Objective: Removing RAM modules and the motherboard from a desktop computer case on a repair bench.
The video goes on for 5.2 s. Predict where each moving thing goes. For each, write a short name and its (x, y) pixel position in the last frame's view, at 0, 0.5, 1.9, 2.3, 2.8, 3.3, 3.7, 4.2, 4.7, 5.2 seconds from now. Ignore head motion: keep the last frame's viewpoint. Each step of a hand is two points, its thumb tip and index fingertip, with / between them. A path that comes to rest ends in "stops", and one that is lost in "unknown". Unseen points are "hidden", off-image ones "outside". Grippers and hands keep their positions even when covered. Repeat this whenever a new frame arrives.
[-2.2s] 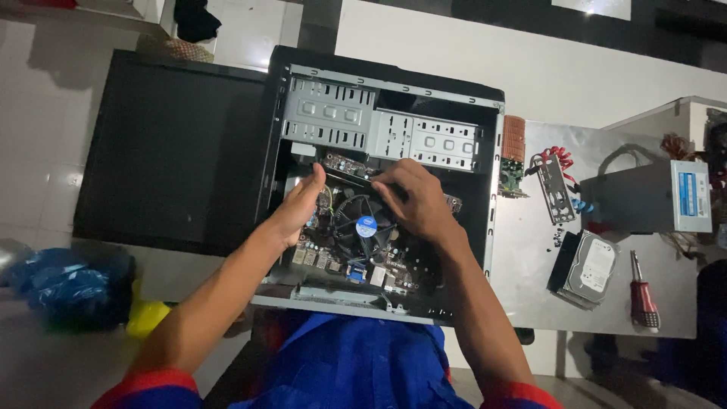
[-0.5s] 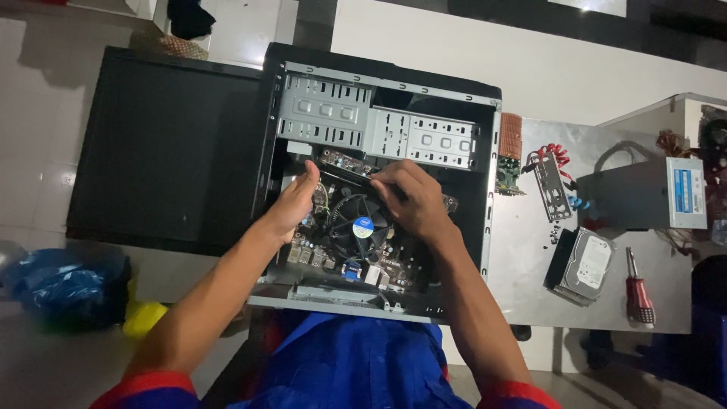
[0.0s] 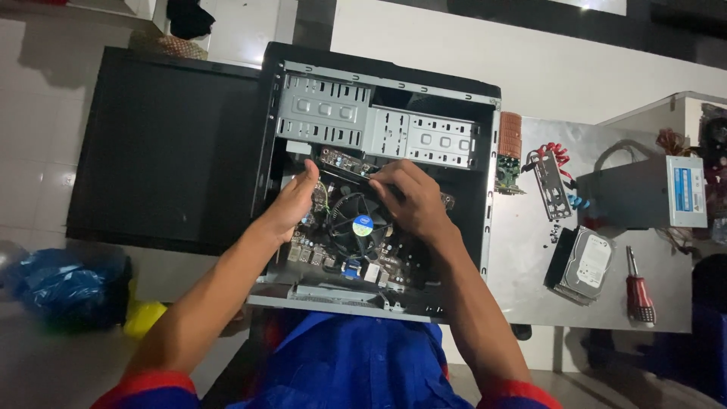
left hand: (309, 160)/(315, 165) (311, 161)/(317, 168) (315, 183)/(327, 180) (318, 195)/(330, 194) (339, 194)/(314, 171) (343, 192)/(316, 168) (339, 192)/(319, 169) (342, 188)/(317, 165) (332, 191)/(316, 166) (321, 169)/(321, 163)
right hand: (371, 182)/(370, 179) (372, 180)/(373, 177) (425, 173)/(449, 143) (411, 208)/(472, 170) (403, 206)/(441, 189) (404, 203)/(443, 190) (406, 205)/(446, 193) (399, 204)/(440, 190) (390, 213)/(433, 196) (423, 193)/(437, 187)

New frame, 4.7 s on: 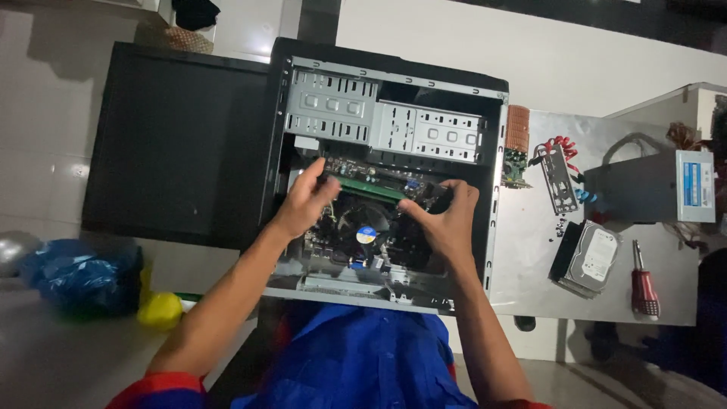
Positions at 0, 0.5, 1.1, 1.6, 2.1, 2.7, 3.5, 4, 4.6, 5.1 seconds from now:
motherboard with CPU fan and RAM: (378, 225) (383, 222) (381, 220) (379, 221) (365, 222) (404, 164) (375, 170) (313, 191) (311, 182) (386, 195)
left hand: (339, 184)/(323, 160) (329, 162)/(328, 157) (343, 148)/(345, 139) (345, 194)/(337, 164) (301, 168)/(354, 125) (324, 151)/(359, 146) (363, 168)/(331, 137) (330, 156)/(358, 163) (311, 154)/(351, 150) (382, 184)/(356, 165)
right hand: (397, 206)/(439, 189) (429, 187)/(443, 181) (414, 197)/(437, 184) (412, 201)/(440, 178) (395, 213)/(404, 189) (448, 149)/(425, 146) (409, 179)/(416, 167) (501, 171)/(431, 170) (481, 157)/(426, 166) (408, 182)/(427, 148)

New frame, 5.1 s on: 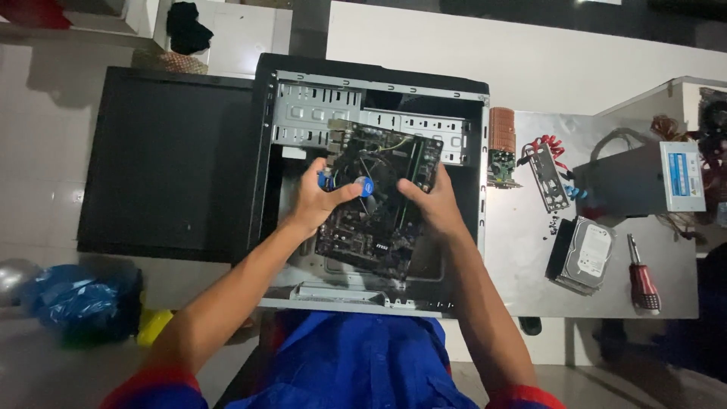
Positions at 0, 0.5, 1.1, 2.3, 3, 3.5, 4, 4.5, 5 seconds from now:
left hand: (369, 188)/(344, 172) (360, 184)/(344, 166) (358, 188)/(339, 164) (367, 191)/(323, 157) (369, 188)/(334, 165) (373, 186)/(327, 151) (357, 188)/(315, 154) (356, 186)/(313, 153) (343, 182)/(317, 151)
right hand: (396, 186)/(413, 152) (406, 182)/(433, 158) (401, 181)/(433, 154) (391, 187)/(424, 160) (389, 185)/(422, 158) (388, 185)/(422, 158) (393, 187)/(420, 158) (399, 189)/(421, 157) (408, 176)/(422, 152)

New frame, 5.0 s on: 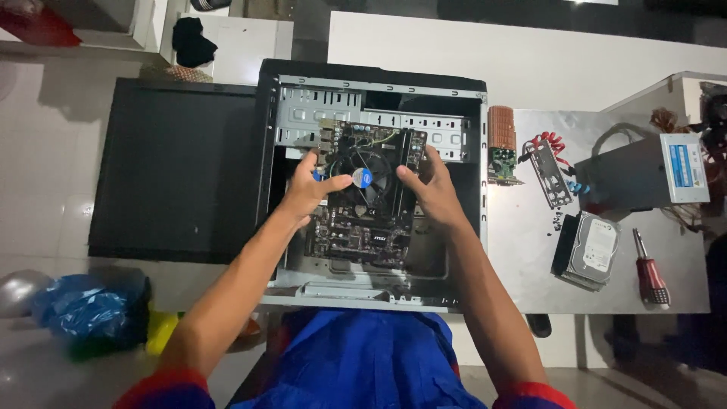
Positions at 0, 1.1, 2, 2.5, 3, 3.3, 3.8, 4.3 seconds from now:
motherboard with CPU fan and RAM: (366, 192) (360, 187) (364, 191) (366, 181) (376, 153) (355, 151) (351, 171) (357, 182)
left hand: (345, 181)/(319, 152) (338, 173)/(323, 153) (348, 173)/(311, 148) (295, 142)/(337, 136) (330, 185)/(334, 175) (323, 166)/(323, 155) (304, 186)/(306, 162) (298, 177)/(302, 160)
right hand: (408, 172)/(422, 149) (409, 175)/(414, 162) (396, 177)/(412, 159) (413, 159)/(408, 158) (433, 153)/(407, 147) (465, 149)/(411, 140) (425, 178)/(426, 155) (414, 179)/(419, 149)

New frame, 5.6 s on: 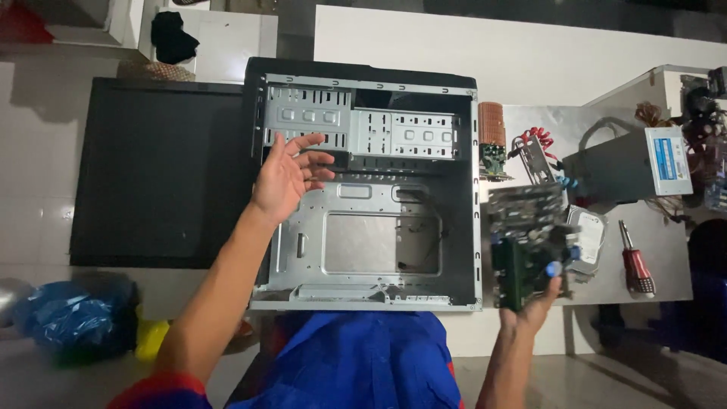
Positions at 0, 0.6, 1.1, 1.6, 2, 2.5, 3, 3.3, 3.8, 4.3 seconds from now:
motherboard with CPU fan and RAM: (526, 244) (507, 244) (503, 239) (501, 237) (500, 238) (501, 231) stops
metal I/O shield plate: (538, 165) (538, 165) (538, 165) (538, 165) (538, 165) (538, 165) (535, 162) (536, 161) (567, 135) (360, 160)
left hand: (275, 132)/(321, 138) (283, 134)/(326, 143) (288, 135)/(327, 146) (292, 136)/(330, 147) (294, 136)/(332, 149) (295, 141)/(333, 151) (292, 145)/(325, 151) (298, 145)/(328, 153) (316, 153)/(333, 157) (326, 158)/(333, 146)
right hand: (562, 266)/(543, 251) (514, 268)/(516, 282) (506, 256)/(506, 285) (516, 264)/(510, 287) (518, 271)/(526, 292) (562, 272)/(566, 278) (537, 178)/(561, 170) (537, 176)/(555, 173) (580, 160)/(584, 161) (378, 168)/(378, 162)

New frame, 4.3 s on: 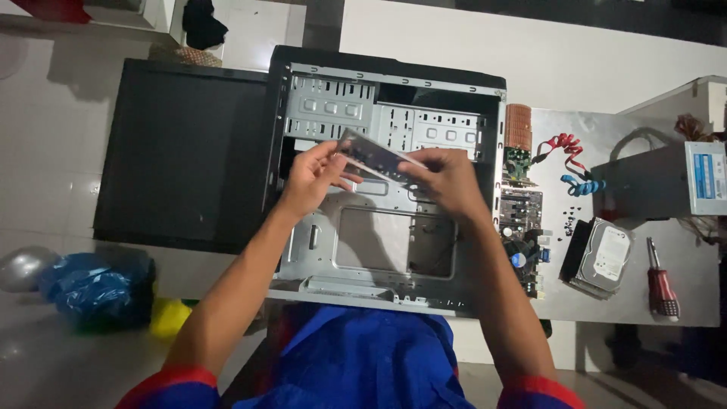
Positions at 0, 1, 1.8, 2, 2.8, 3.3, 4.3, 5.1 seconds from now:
metal I/O shield plate: (381, 160) (385, 189) (370, 253) (361, 269) (350, 279) (348, 283) (345, 279) (342, 275)
left hand: (346, 156)/(354, 144) (350, 167)/(353, 161) (314, 321)/(312, 334) (307, 308)/(284, 288) (327, 299)/(336, 276) (318, 308)/(336, 281) (306, 305)/(332, 282) (313, 286)/(325, 270)
right hand: (398, 170)/(398, 163) (404, 177)/(386, 176) (373, 253)/(370, 248) (367, 271)/(373, 271) (350, 282)/(357, 282) (357, 284)/(358, 281) (357, 280)/(352, 276) (348, 272)/(340, 272)

